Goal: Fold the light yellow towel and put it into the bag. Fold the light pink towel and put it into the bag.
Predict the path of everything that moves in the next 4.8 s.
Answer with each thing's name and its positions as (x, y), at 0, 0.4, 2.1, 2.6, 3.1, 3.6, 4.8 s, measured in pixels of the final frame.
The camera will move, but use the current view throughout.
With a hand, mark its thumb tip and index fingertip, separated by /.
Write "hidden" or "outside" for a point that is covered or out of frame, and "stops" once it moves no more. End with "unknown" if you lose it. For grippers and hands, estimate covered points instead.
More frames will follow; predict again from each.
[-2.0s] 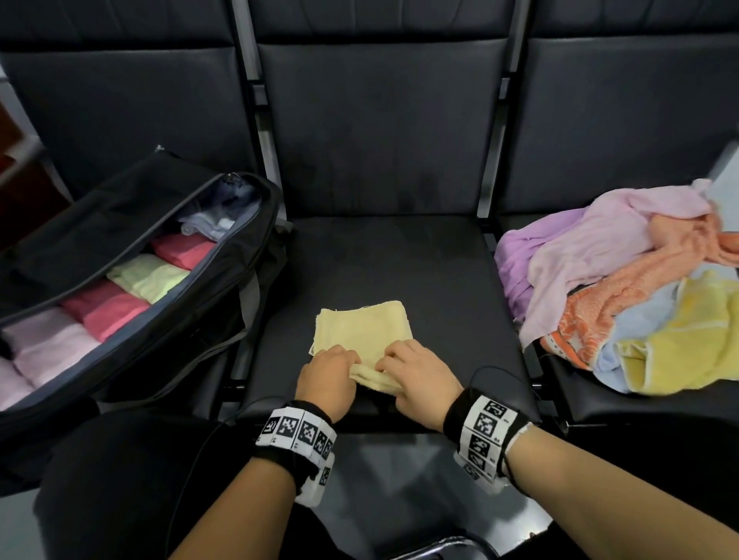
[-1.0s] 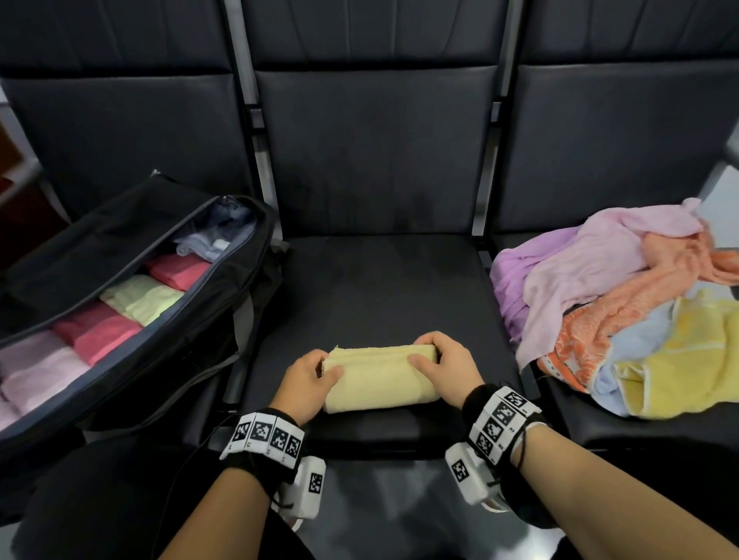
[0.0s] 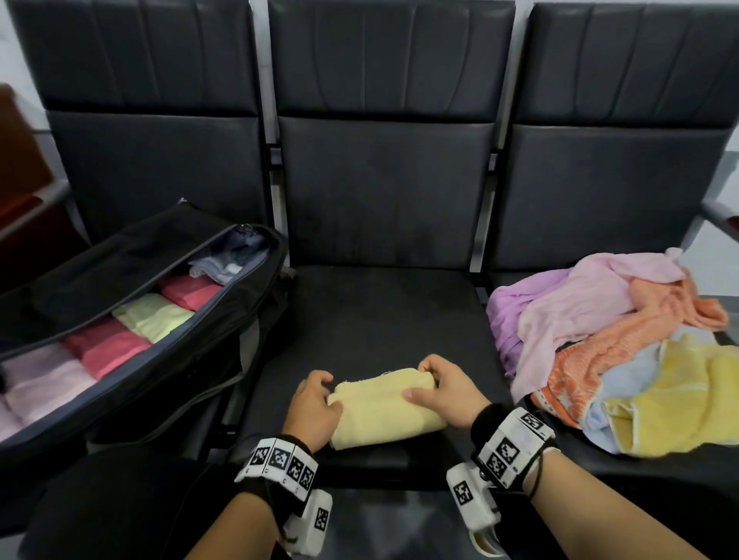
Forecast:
light yellow towel: (385, 408) (390, 398) (207, 302) (191, 290) stops
light pink towel: (580, 305) (580, 305) (580, 305) (580, 305) (580, 305) (573, 306) (482, 324)
left hand: (338, 404)/(335, 380) (400, 408)/(399, 362) (186, 288)/(189, 296) (255, 264)/(250, 253) (511, 329)/(518, 323) (536, 366)/(536, 363) (423, 296)/(421, 295)
right hand: (406, 395)/(424, 382) (383, 387)/(383, 353) (215, 291)/(216, 281) (313, 276)/(308, 266) (575, 346)/(561, 321) (567, 363)/(546, 348) (504, 302)/(492, 300)

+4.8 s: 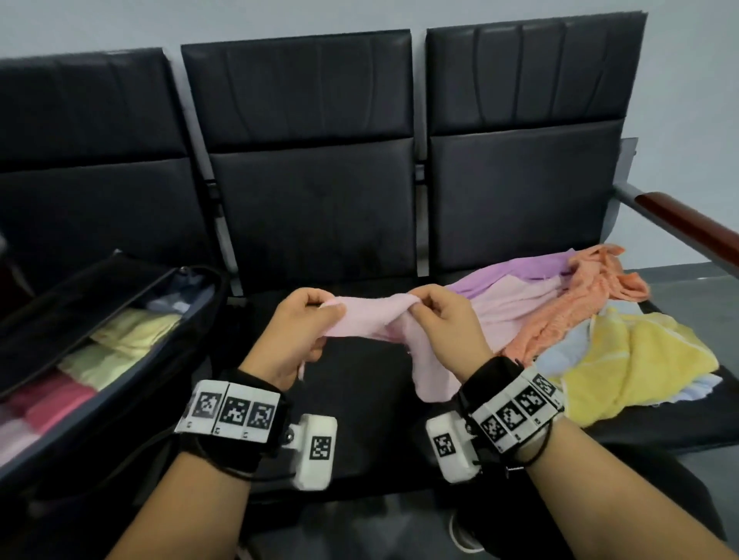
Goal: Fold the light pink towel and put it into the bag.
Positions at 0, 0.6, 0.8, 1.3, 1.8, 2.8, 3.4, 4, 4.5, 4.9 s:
light pink towel: (418, 326) (375, 383) (383, 381) (412, 353) (422, 354) (323, 376) (401, 424) (328, 384) (317, 375) (342, 380)
left hand: (337, 308)/(336, 308) (257, 365)/(263, 358) (310, 401)/(306, 384) (302, 369)/(316, 370) (294, 380)/(285, 364) (128, 347)/(141, 351) (318, 379)/(341, 369) (246, 339)/(250, 343) (205, 305)/(212, 311) (273, 332)/(291, 331)
right hand: (413, 303)/(402, 303) (350, 357)/(337, 348) (346, 351)/(332, 341) (342, 385)/(334, 355) (331, 389)/(321, 391) (416, 355)/(416, 359) (331, 375)/(328, 384) (390, 383)/(384, 385) (403, 324)/(394, 339) (403, 345)/(383, 328)

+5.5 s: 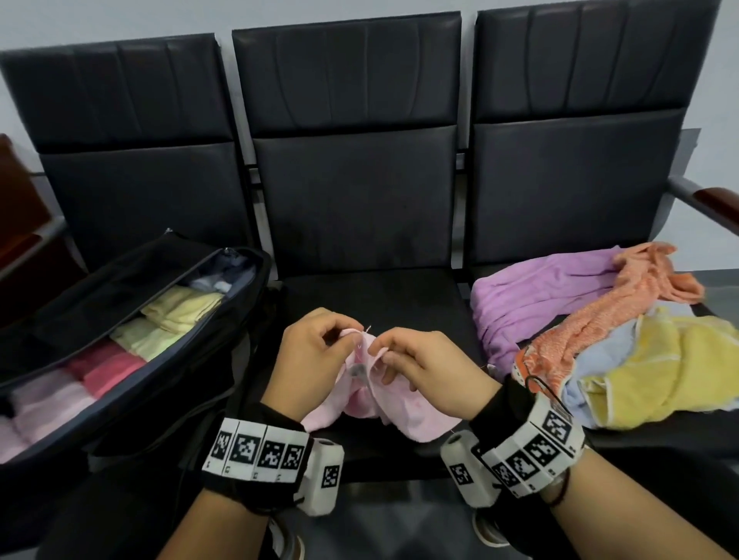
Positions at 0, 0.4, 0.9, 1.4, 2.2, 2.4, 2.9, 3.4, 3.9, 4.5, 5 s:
light pink towel: (375, 396) (375, 395) (372, 399) (372, 399) (333, 382) (317, 362) (329, 337) (325, 352) (342, 352) (343, 309) (360, 407)
left hand: (353, 336)/(363, 334) (363, 341)/(364, 339) (361, 349)/(375, 342) (355, 352)/(364, 349) (243, 294)/(252, 284) (208, 285)/(217, 277) (172, 271)/(186, 266) (120, 268)/(136, 262) (205, 254)/(215, 254) (229, 308)/(231, 305) (253, 393)/(257, 393)
right hand: (388, 355)/(370, 361) (369, 344)/(366, 348) (358, 353)/(370, 351) (361, 364)/(369, 371) (415, 415)/(413, 404) (418, 386)/(416, 374) (448, 267)/(449, 272) (479, 237)/(485, 240) (452, 224)/(450, 227) (459, 285)/(456, 289) (454, 357)/(454, 360)

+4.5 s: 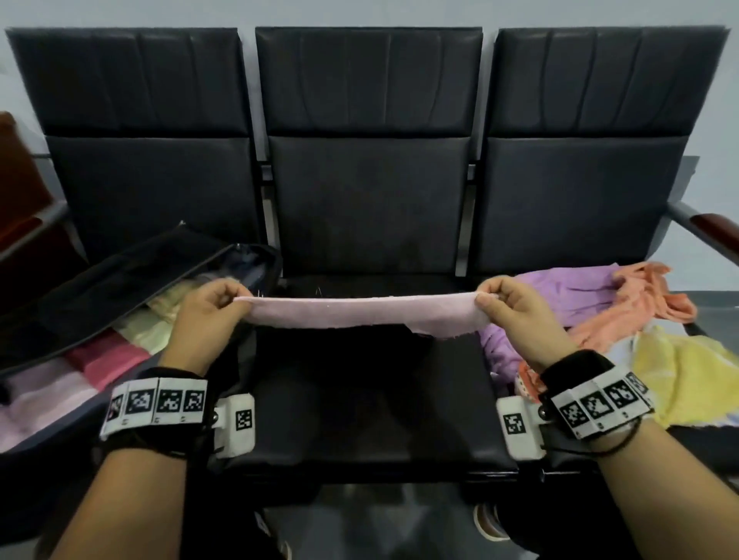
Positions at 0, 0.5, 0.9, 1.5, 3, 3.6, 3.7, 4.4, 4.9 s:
light pink towel: (364, 313) (371, 411) (375, 398) (373, 402) (361, 403) (352, 402) (353, 402) (355, 392) (365, 388)
left hand: (248, 306)/(252, 304) (264, 392)/(268, 392) (285, 360)/(291, 358) (285, 383)/(289, 375) (340, 408)/(334, 383) (304, 409)/(309, 378) (305, 404)/(319, 380) (336, 416)/(344, 419) (335, 413)/(335, 413)
right hand: (478, 296)/(476, 300) (465, 365)/(466, 368) (458, 346)/(457, 347) (451, 378)/(456, 376) (382, 396)/(377, 382) (379, 446)/(363, 434) (387, 452)/(363, 438) (385, 444)/(368, 419) (401, 395)/(399, 392)

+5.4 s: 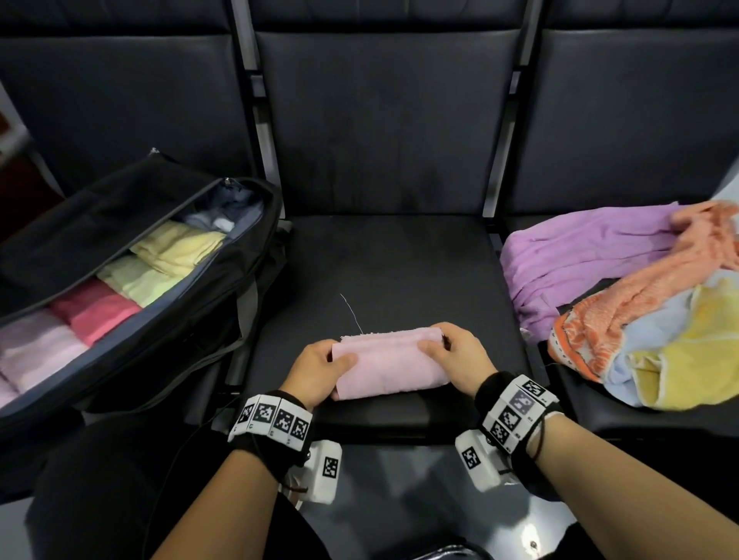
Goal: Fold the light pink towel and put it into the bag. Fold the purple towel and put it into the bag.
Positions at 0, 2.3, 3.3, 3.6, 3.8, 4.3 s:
light pink towel: (388, 364) (177, 289) (174, 293) (137, 278) stops
left hand: (350, 357)/(348, 364) (118, 264)/(140, 270) (129, 279)/(133, 283) (157, 230)/(143, 231) (304, 212)/(308, 199) (533, 284)/(535, 277)
right hand: (422, 343)/(423, 338) (131, 250)/(139, 249) (153, 285)/(149, 269) (240, 234)/(230, 217) (390, 234)/(383, 215) (591, 293)/(582, 272)

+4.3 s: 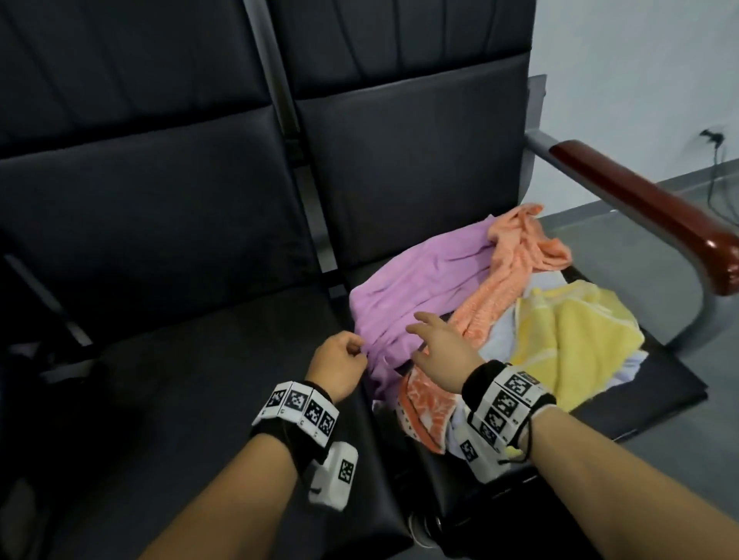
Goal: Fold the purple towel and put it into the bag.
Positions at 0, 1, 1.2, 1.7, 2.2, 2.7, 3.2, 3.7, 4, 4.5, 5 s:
purple towel: (418, 289) (426, 293) (428, 301) (360, 329) (288, 377) (293, 398) (281, 407) (196, 459) (180, 462) (211, 478) (256, 487)
left hand: (363, 358)/(366, 348) (384, 334)/(385, 334) (392, 307)/(390, 310) (306, 287)/(306, 293) (75, 408)/(71, 420) (221, 557)/(200, 550) (136, 547)/(155, 535) outside outside outside outside
right hand: (416, 353)/(407, 328) (416, 347)/(405, 329) (417, 343)/(403, 291) (383, 390)/(367, 331) (206, 498)/(186, 481) (261, 521)/(238, 488) (279, 442)/(273, 446) (255, 448)/(232, 457) (292, 413)/(276, 406) (266, 441)/(246, 455) outside

